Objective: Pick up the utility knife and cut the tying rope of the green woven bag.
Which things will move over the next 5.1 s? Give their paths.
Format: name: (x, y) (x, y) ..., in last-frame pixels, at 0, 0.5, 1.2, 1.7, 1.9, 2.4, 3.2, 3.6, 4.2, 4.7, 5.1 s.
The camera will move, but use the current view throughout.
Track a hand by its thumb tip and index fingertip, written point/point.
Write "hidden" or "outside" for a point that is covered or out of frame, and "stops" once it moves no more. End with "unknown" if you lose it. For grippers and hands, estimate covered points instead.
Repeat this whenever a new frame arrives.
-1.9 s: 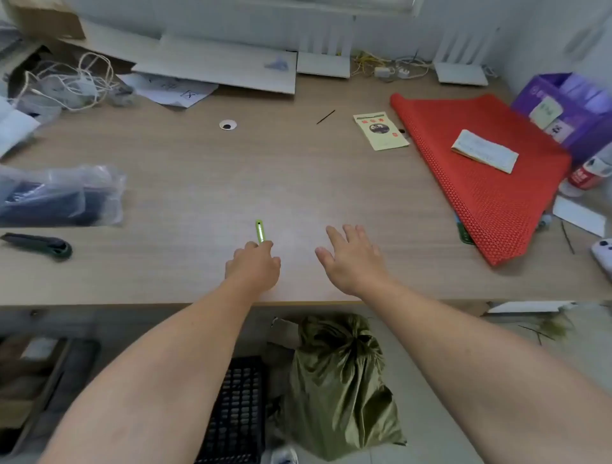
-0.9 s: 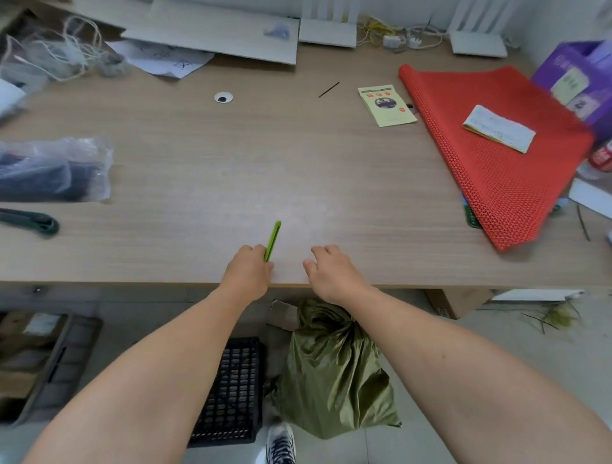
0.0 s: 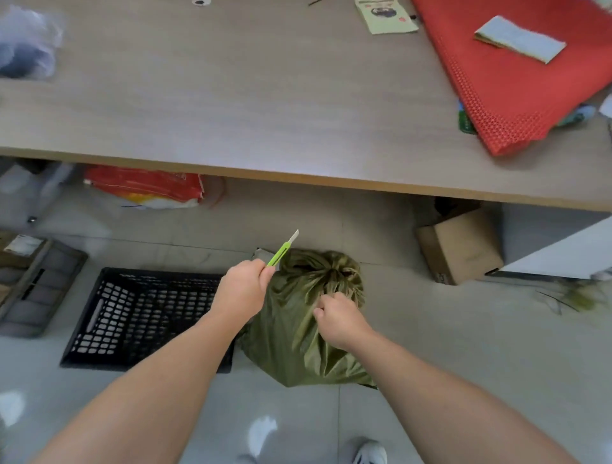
lime green utility knife: (280, 253) (293, 268) (288, 282) (286, 304) (296, 315) (294, 320) (302, 321) (298, 320) stops
green woven bag: (304, 323) (315, 328) (308, 337) (309, 332) (310, 343) (310, 349) stops
left hand: (269, 264)/(260, 281) (289, 277)/(289, 276) (283, 292)/(282, 290) (282, 311)/(284, 307) (292, 324)/(291, 307) (288, 326)/(287, 311) (295, 327)/(296, 312) (292, 327)/(293, 311) (296, 326)/(297, 311) stops
right hand: (318, 304)/(320, 307) (333, 263)/(335, 269) (312, 293)/(325, 293) (322, 280)/(315, 278) (321, 292)/(316, 291) (324, 299)/(318, 297) (325, 296)/(320, 294) (318, 315)/(317, 303) (319, 313)/(320, 300) (320, 313)/(322, 302) (317, 306)/(322, 301)

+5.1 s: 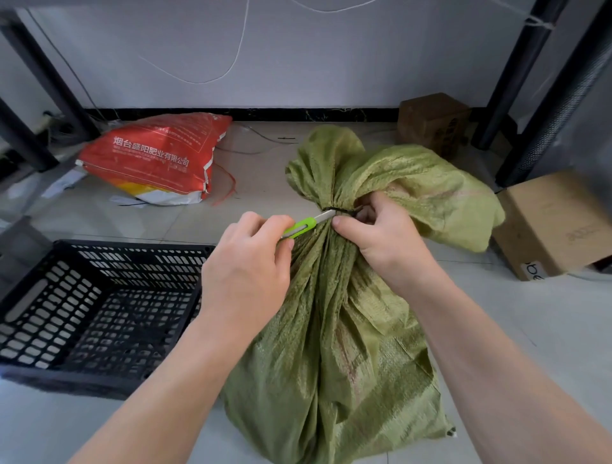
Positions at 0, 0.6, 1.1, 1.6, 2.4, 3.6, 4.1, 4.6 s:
lime green utility knife: (300, 228) (304, 231) (306, 234) (305, 228) (267, 218) (125, 251) (163, 265) (175, 257)
green woven bag: (335, 325) (330, 324) (329, 327) (324, 328) (322, 318) (240, 309) (254, 310) (254, 297)
black tying cord: (337, 210) (323, 213) (325, 216) (322, 215) (334, 215) (274, 211) (298, 251) (286, 246)
left hand: (290, 239)/(291, 223) (306, 240)/(300, 237) (304, 242)/(304, 255) (296, 235)/(297, 256) (292, 239)/(285, 246) (206, 269)/(183, 254) (207, 286)/(188, 277) (215, 283)/(194, 267)
right hand: (334, 216)/(345, 212) (329, 196)/(335, 197) (343, 197)/(347, 222) (341, 204)/(349, 226) (341, 219)/(336, 220) (311, 202)/(302, 209) (311, 252)/(305, 256) (294, 254)/(289, 248)

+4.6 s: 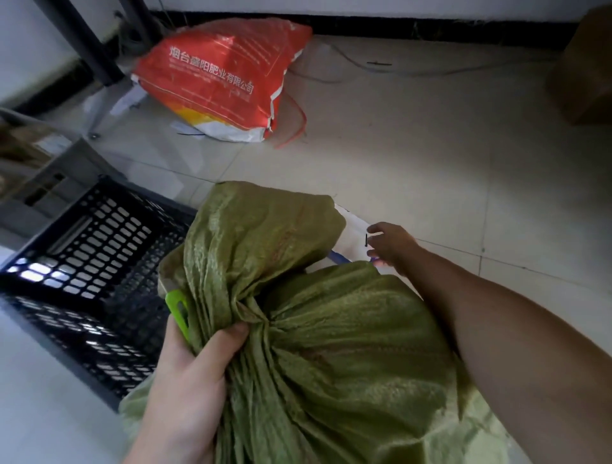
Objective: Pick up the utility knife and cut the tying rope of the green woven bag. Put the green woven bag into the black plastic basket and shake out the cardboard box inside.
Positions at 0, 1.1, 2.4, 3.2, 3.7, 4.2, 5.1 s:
lime green utility knife: (180, 316) hidden (297, 439) outside outside outside hidden
green woven bag: (316, 354) outside (485, 419) (488, 436) outside hidden hidden
left hand: (258, 319)/(231, 282) (357, 304)/(398, 273) (304, 389)/(297, 375) (305, 413)/(302, 402) (303, 359)/(315, 367) (220, 410)/(260, 438) unknown
right hand: (371, 245)/(366, 234) (342, 263)/(339, 257) outside outside unknown

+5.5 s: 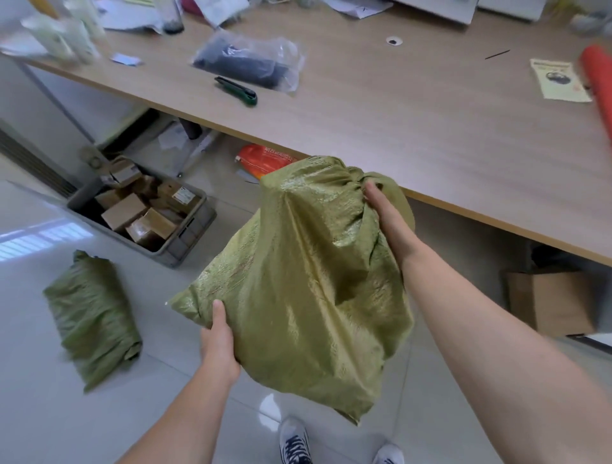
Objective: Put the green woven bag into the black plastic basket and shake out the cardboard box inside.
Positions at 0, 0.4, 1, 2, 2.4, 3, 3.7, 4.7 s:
green woven bag: (306, 287) (273, 291) (243, 292) (249, 291) (253, 285) (252, 288) (252, 283) (243, 264)
left hand: (219, 299)/(227, 312) (193, 310)/(187, 331) (182, 296)/(179, 316) (209, 265)/(211, 270) (219, 252)/(220, 263) (221, 256)/(209, 254) (199, 268)/(181, 246) (203, 229)/(203, 227)
right hand: (358, 188)/(339, 204) (285, 211)/(293, 220) (264, 229)/(269, 249) (261, 257)/(264, 256) (265, 250)/(271, 252) (268, 297)/(298, 282) (282, 322)/(304, 309) (283, 274)/(281, 272)

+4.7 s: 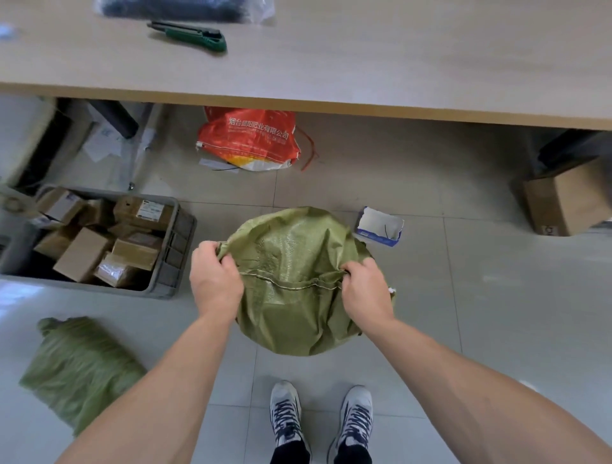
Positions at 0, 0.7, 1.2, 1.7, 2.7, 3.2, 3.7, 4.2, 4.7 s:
green woven bag: (295, 280) (289, 268) (294, 270) (291, 267) (293, 260) (296, 250) (298, 247) (299, 243) (302, 232)
left hand: (223, 253)/(220, 250) (209, 237)/(203, 236) (190, 227)/(189, 232) (210, 219)/(206, 227) (166, 191)/(165, 202) (156, 174)/(158, 189) (162, 157)/(164, 180) (145, 139)/(151, 173) (128, 118)/(139, 154)
right hand: (351, 274)/(342, 271) (373, 245)/(363, 240) (401, 241)/(389, 239) (373, 228)/(365, 234) (415, 197)/(404, 203) (431, 176)/(417, 183) (434, 174)/(422, 183) (437, 165)/(425, 175) (460, 149)/(445, 157)

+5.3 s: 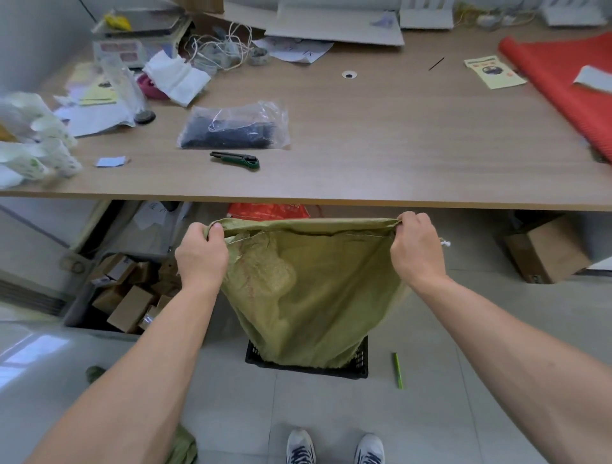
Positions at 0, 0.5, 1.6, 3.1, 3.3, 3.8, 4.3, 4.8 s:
green woven bag: (308, 289) (308, 285) (315, 273) (322, 263) (319, 265) (314, 259) (319, 255) (337, 240)
left hand: (210, 224)/(212, 244) (205, 208)/(208, 228) (215, 182)/(214, 210) (168, 125)/(164, 161) (166, 128)/(166, 161) (128, 90)/(127, 132) (121, 50)/(120, 94) (140, 9)/(149, 61)
right hand: (405, 224)/(399, 224) (416, 206)/(411, 208) (416, 193)/(410, 197) (455, 137)/(442, 145) (452, 137)/(437, 143) (463, 106)/(444, 118) (482, 83)/(468, 94) (532, 52)/(511, 61)

